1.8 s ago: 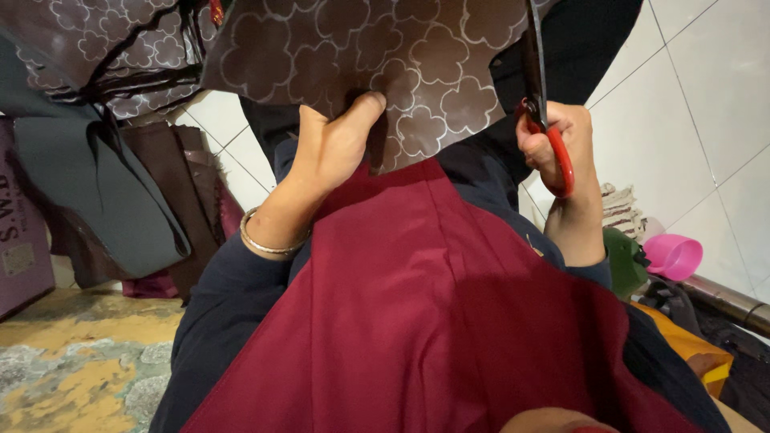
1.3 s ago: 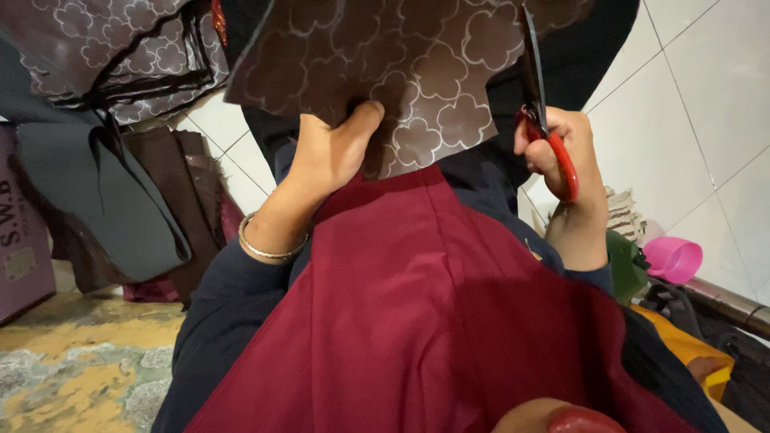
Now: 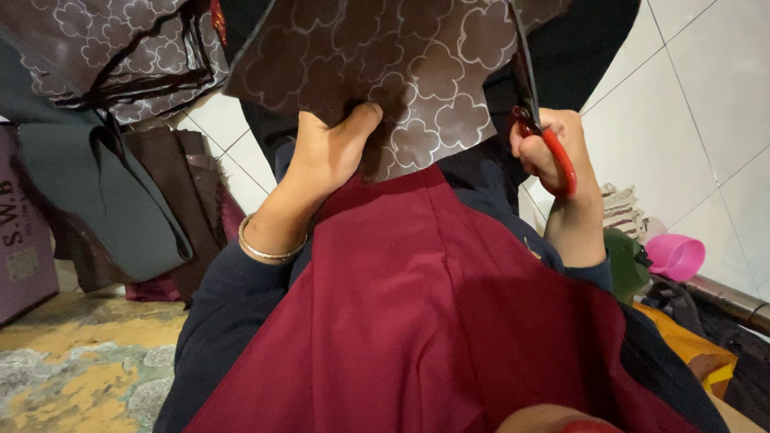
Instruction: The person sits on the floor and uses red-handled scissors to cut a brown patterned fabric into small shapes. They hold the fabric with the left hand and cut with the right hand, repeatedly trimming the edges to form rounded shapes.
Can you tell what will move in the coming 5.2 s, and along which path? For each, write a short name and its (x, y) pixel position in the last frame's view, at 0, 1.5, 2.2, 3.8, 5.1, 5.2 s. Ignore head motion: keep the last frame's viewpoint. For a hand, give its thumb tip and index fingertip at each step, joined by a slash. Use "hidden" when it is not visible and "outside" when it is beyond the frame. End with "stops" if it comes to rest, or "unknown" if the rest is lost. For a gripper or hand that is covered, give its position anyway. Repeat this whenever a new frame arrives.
red-handled scissors: (532, 118) (513, 103) (514, 97) (509, 101) (551, 86) (553, 81)
large brown flower-patterned sheet: (379, 70) (416, 62) (426, 63) (415, 67) (192, 56) (163, 61)
left hand: (372, 110)/(376, 100) (376, 110)/(379, 106) (382, 116)/(385, 113) (381, 114)/(383, 113) (297, 4)/(284, 20) (373, 38)/(382, 11)
right hand: (523, 141)/(518, 153) (511, 119)/(490, 155) (529, 119)/(492, 155) (540, 122)/(497, 160) (576, 92)/(519, 129) (572, 95)/(520, 128)

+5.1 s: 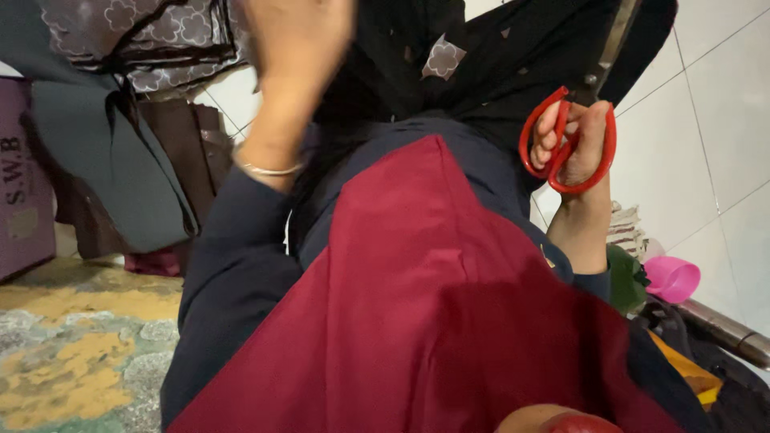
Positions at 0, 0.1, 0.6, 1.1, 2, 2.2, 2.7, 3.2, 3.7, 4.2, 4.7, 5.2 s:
red-handled scissors: (586, 94) (588, 89) (588, 88) (599, 74) (567, 89) (574, 95) (659, 66) (630, 68) (504, 139) (509, 142) (505, 150) (506, 153)
large brown flower-patterned sheet: (241, 26) (212, 28) (212, 28) (212, 28) (111, 1) outside (54, 39) stops
small brown piece with one flower outline: (444, 58) (444, 58) (468, 55) (510, 74) (482, 116) (488, 114) (544, 61) (495, 68) (442, 29) (435, 43) (438, 48) (435, 51)
left hand: outside/(326, 1) (412, 28)/(425, 2) (466, 66)/(466, 15) (501, 84)/(498, 65) (235, 72)/outside outside (410, 147)/(416, 70) (502, 83)/(508, 62) (459, 37)/(459, 29) (451, 51)/(448, 52) (452, 61)/(451, 68) (455, 66)/(453, 65)
right hand: (612, 102)/(547, 135) (608, 105)/(548, 134) (553, 109)/(541, 126) (541, 95)/(557, 97) (506, 117)/(527, 116) (513, 119)/(533, 119) (571, 80)/(603, 74) (551, 113)/(558, 98) (477, 192)/(492, 162) (495, 197)/(496, 163) (489, 200)/(496, 175) (496, 203)/(512, 183)

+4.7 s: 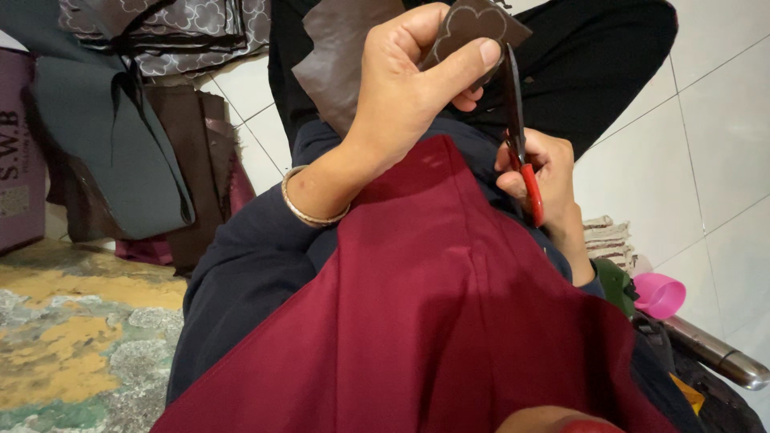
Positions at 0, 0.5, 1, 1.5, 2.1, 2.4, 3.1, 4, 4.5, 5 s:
red-handled scissors: (517, 142) (519, 144) (518, 144) (526, 127) (528, 113) (525, 119) (525, 117) (526, 123) (558, 110) (528, 142)
small brown piece with one flower outline: (478, 31) (474, 34) (473, 34) (498, 53) (505, 61) (502, 70) (504, 75) (504, 78) (496, 70) (485, 55)
left hand: (487, 45)/(483, 54) (488, 50)/(486, 51) (488, 49)/(482, 52) (505, 71)/(495, 79) (505, 67)/(498, 78) (508, 77)/(487, 93) (515, 79)/(489, 98) (514, 83)/(494, 92) (505, 79)/(492, 66) (502, 71)/(491, 71)
right hand: (502, 186)/(505, 167) (508, 187)/(520, 175) (504, 181)/(521, 174) (530, 178)/(493, 135) (544, 169)/(494, 135) (539, 185)/(489, 140) (547, 168)/(500, 136) (554, 183)/(497, 134) (566, 173)/(517, 129) (522, 192)/(506, 163)

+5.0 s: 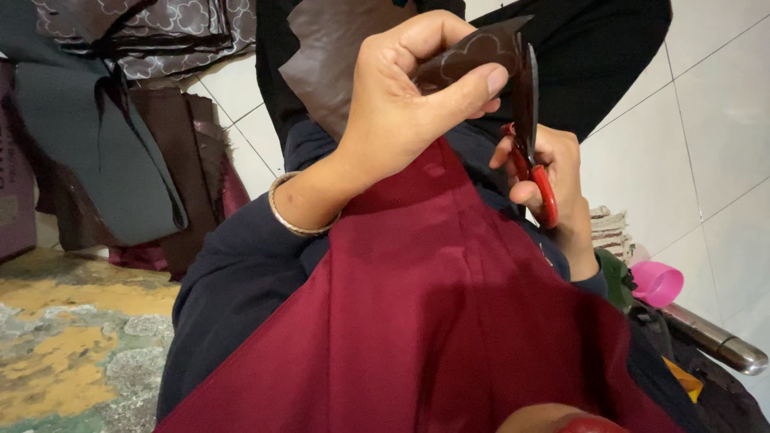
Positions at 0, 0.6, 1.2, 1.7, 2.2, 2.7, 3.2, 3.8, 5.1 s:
red-handled scissors: (526, 142) (527, 145) (540, 144) (543, 142) (546, 145) (548, 146) (548, 148) (552, 147) (531, 97)
small brown piece with one flower outline: (479, 55) (486, 58) (478, 35) (477, 36) (482, 42) (486, 43) (489, 46) (493, 45) (493, 38)
left hand: (497, 72)/(485, 72) (502, 75)/(495, 64) (495, 55)/(490, 48) (489, 59)/(484, 55) (496, 68)/(492, 63) (501, 65)/(502, 60) (504, 71)/(506, 59) (508, 66)/(508, 57) (506, 49)/(483, 13)
right hand: (521, 195)/(503, 162) (520, 192)/(512, 170) (553, 201)/(516, 164) (547, 189)/(527, 165) (544, 196)/(535, 169) (545, 194)/(542, 173) (560, 200)/(524, 163) (542, 195)/(545, 176) (555, 166)/(482, 113)

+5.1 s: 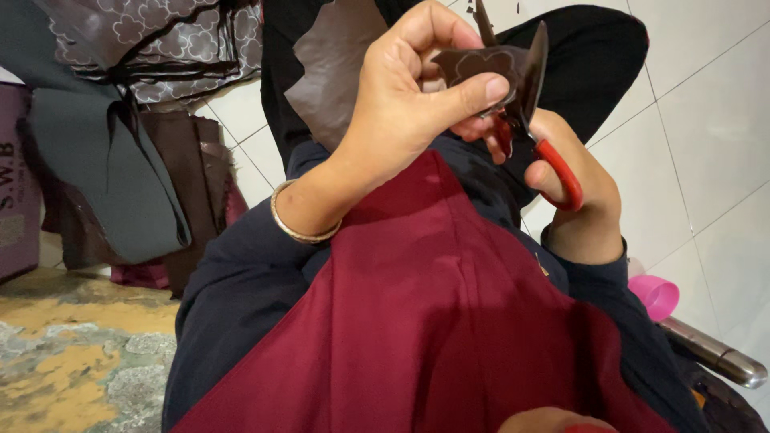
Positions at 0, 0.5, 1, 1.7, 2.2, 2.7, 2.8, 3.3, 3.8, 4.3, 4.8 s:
red-handled scissors: (520, 120) (523, 127) (518, 119) (513, 128) (514, 129) (515, 137) (516, 138) (523, 132) (533, 133) (535, 132) (567, 114)
small brown piece with one flower outline: (484, 71) (491, 76) (492, 72) (484, 84) (482, 89) (483, 97) (485, 98) (491, 91) (497, 90) (496, 91) (494, 67)
left hand: (496, 80)/(475, 50) (505, 91)/(477, 52) (510, 82)/(498, 59) (505, 86)/(499, 80) (504, 94)/(497, 85) (507, 99)/(497, 96) (510, 98)/(499, 95) (510, 96)/(505, 87) (513, 97)/(507, 88) (518, 96)/(510, 85) (519, 82)/(509, 76)
right hand: (543, 182)/(476, 135) (556, 185)/(472, 135) (536, 173)/(483, 135) (528, 184)/(481, 150) (530, 189)/(493, 132) (538, 202)/(484, 124) (539, 200)/(479, 123) (552, 196)/(484, 135) (561, 186)/(492, 138) (562, 191)/(518, 155) (567, 174)/(523, 128)

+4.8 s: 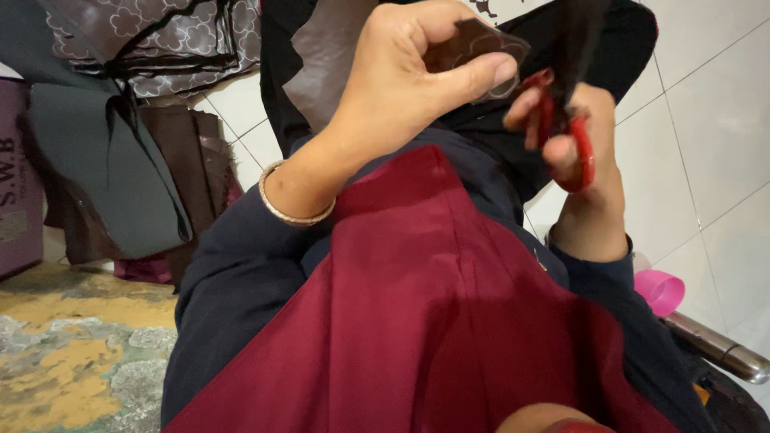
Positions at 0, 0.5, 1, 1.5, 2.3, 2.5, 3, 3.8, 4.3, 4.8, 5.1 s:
red-handled scissors: (561, 102) (618, 65) (535, 125) (532, 140) (538, 144) (535, 146) (538, 150) (539, 151) (535, 142) stops
small brown piece with one flower outline: (484, 53) (521, 76) (501, 64) (517, 90) (514, 85) (509, 90) (507, 94) (512, 88) (512, 77) stops
left hand: (508, 68)/(499, 62) (499, 65)/(513, 73) (502, 81)/(499, 68) (522, 105)/(513, 103) (532, 105)/(515, 102) (527, 109)/(509, 105) (523, 120)/(497, 117) (522, 108)/(498, 110) (530, 89)/(505, 97) (532, 98)/(520, 104) (532, 95)/(509, 109)
right hand: (559, 163)/(517, 117) (553, 91)/(546, 86) (522, 180)/(499, 89) (535, 189)/(495, 137) (556, 190)/(520, 176) (552, 191)/(523, 166) (550, 196)/(525, 170) (558, 195)/(533, 180) (555, 187)/(518, 167) (558, 184)/(520, 182) (559, 181)/(525, 176)

